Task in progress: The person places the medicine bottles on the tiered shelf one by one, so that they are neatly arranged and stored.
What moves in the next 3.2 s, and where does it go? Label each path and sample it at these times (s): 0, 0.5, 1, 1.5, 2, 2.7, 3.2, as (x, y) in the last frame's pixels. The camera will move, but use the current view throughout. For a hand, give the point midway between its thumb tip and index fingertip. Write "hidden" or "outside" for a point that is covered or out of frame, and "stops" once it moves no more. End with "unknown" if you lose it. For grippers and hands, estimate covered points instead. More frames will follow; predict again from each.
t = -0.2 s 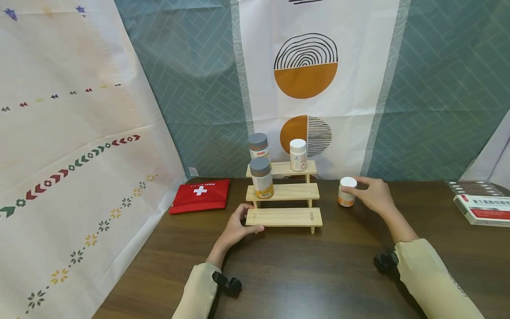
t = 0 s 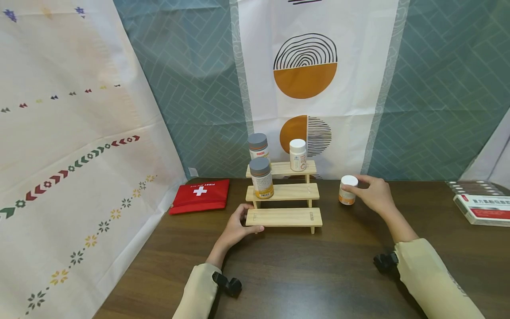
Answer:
small white medicine bottle with orange label: (348, 191) (346, 185) (337, 174) (314, 168) (303, 176) stops
right hand: (347, 182) (345, 177) (336, 167) (314, 160) (301, 167) stops

